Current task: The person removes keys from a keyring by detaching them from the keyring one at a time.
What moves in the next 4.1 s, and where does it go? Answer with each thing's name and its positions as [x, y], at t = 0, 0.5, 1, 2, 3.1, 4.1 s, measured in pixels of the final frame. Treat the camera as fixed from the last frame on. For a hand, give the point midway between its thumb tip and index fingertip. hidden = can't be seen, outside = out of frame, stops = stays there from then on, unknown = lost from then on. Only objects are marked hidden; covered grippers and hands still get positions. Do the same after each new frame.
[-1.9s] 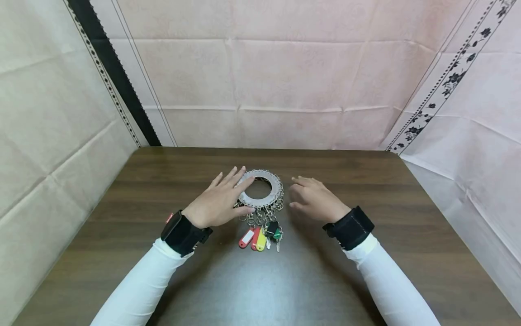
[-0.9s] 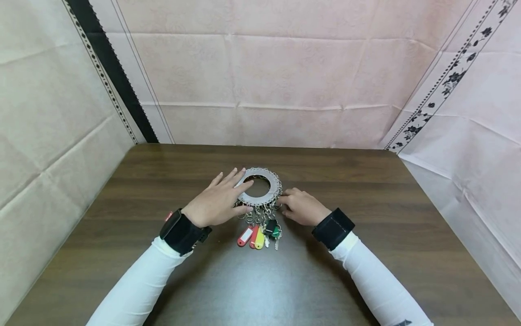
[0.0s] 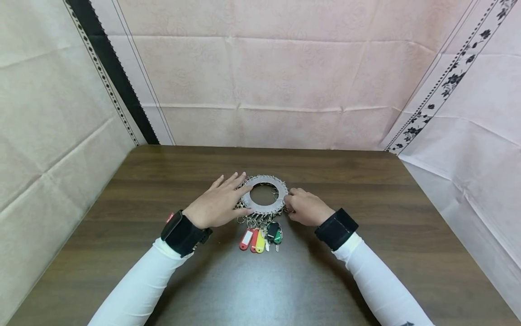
metal keyring disc with clips, keys and colored tags: [263, 206] [264, 205] [264, 206] [264, 207] [274, 215] [283, 204]
left hand: [250, 198] [250, 200] [250, 201] [249, 199] [257, 193] [261, 189]
right hand: [289, 214] [288, 209] [288, 206] [286, 182] [284, 179] [286, 166]

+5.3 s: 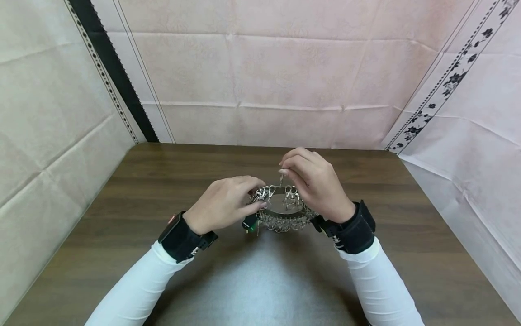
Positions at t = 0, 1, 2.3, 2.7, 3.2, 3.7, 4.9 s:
metal keyring disc with clips, keys and colored tags: [279, 208] [280, 203] [272, 199] [267, 195] [271, 192] [280, 183] [279, 178]
left hand: [263, 195] [256, 200] [254, 185] [248, 179] [249, 181] [252, 172] [256, 176]
right hand: [279, 171] [285, 165] [290, 175] [284, 187] [285, 176] [293, 165] [294, 160]

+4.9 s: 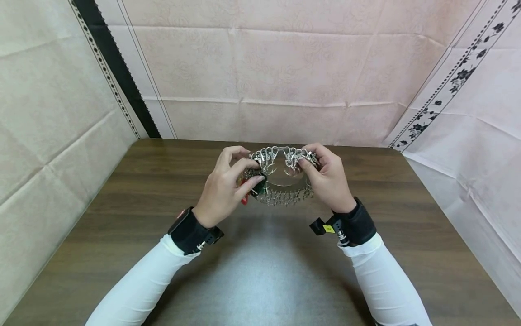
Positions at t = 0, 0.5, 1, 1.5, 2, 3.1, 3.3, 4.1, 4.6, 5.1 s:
metal keyring disc with clips, keys and colored tags: [281, 176] [279, 179] [278, 180] [277, 180] [267, 190] [251, 205] [260, 208] [264, 219] [270, 220] [273, 219]
left hand: [258, 173] [249, 170] [243, 166] [237, 160] [237, 161] [247, 169] [253, 175] [261, 185] stops
right hand: [297, 158] [295, 159] [294, 160] [293, 161] [283, 169] [270, 184] [267, 184] [264, 192] [268, 189] [272, 184]

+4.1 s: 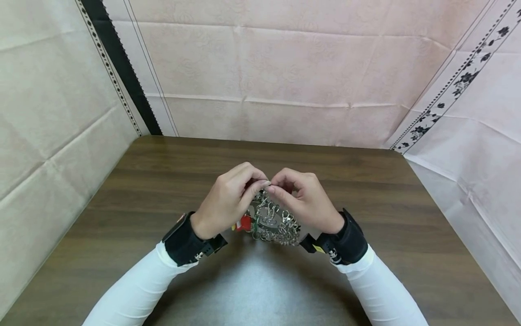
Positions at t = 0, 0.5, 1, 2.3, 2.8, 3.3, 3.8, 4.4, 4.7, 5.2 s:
right hand: [268, 192] [272, 189] [276, 184] unknown

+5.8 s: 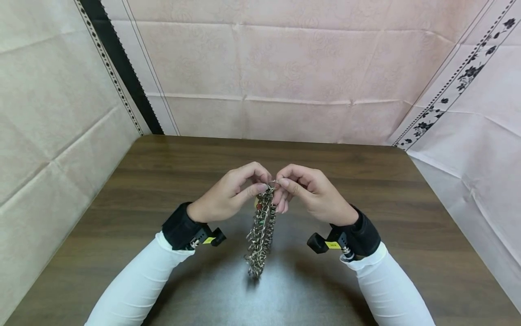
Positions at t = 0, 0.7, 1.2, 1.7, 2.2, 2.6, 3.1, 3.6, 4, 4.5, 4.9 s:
metal keyring disc with clips, keys and colored tags: [261, 230] [274, 225] [277, 221] [276, 220] [277, 221] [277, 220] [274, 224] stops
left hand: [265, 186] [274, 192] [264, 181] unknown

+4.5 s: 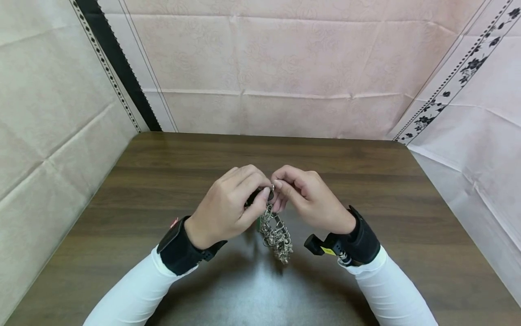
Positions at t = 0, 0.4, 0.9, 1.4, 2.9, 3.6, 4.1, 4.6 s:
metal keyring disc with clips, keys and colored tags: [273, 228] [271, 226] [271, 225] [273, 221] [274, 214] stops
left hand: [266, 191] [259, 185] [262, 188] [263, 181] [263, 178] [258, 183] stops

